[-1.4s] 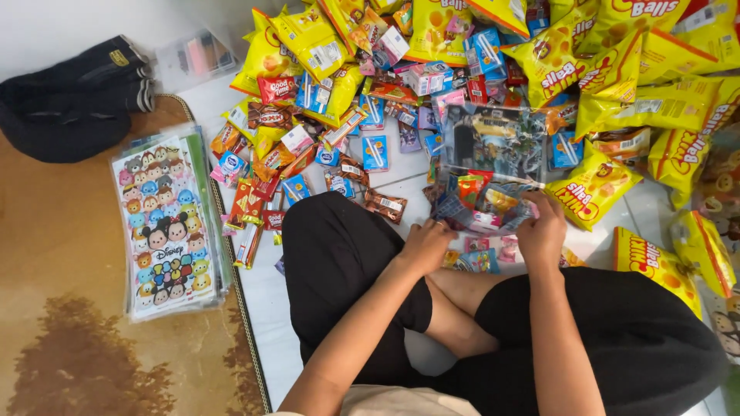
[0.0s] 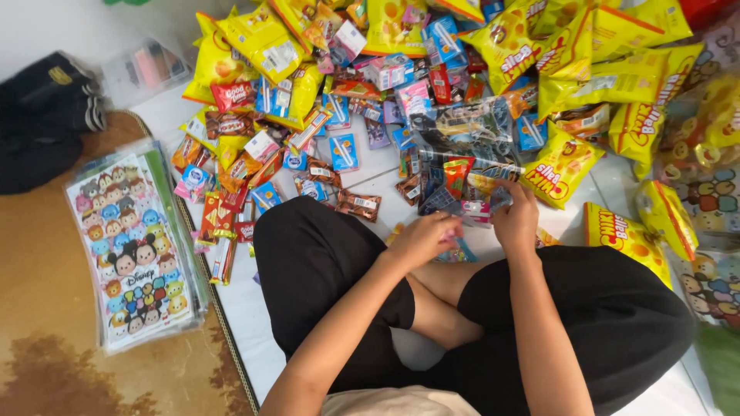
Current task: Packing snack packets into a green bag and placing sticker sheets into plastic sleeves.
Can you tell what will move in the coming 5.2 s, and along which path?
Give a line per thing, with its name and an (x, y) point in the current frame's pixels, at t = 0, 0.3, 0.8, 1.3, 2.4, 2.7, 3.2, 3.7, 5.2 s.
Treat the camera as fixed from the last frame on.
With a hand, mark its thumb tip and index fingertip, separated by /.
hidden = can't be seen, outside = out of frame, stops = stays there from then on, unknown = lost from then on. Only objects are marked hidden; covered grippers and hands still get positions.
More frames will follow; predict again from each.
clear printed plastic goodie bag: (466, 159) (469, 153) (440, 158) (433, 156) (434, 160) (436, 160) (437, 167) (440, 151) (519, 216)
yellow Chiki Balls snack packet: (265, 43) (265, 43) (265, 43) (265, 43) (247, 43) (247, 69) (394, 130) (431, 177) (517, 221)
small pink candy packet: (449, 236) (480, 183) hidden hidden hidden hidden hidden hidden hidden
left hand: (457, 245)/(458, 234) (473, 199)/(478, 184) (391, 177)/(394, 176) (346, 165)/(334, 150) (247, 87)/(242, 71) (245, 100)/(218, 100) (377, 146)/(343, 116) (429, 182)/(418, 159) (396, 178)/(419, 207)
right hand: (510, 207)/(500, 179) (502, 207)/(492, 179) (477, 211)/(462, 184) (468, 213)/(453, 184) (468, 216)/(457, 191) (474, 218)/(460, 187) (465, 216)/(449, 189) (474, 205)/(473, 200) (670, 160)/(685, 164)

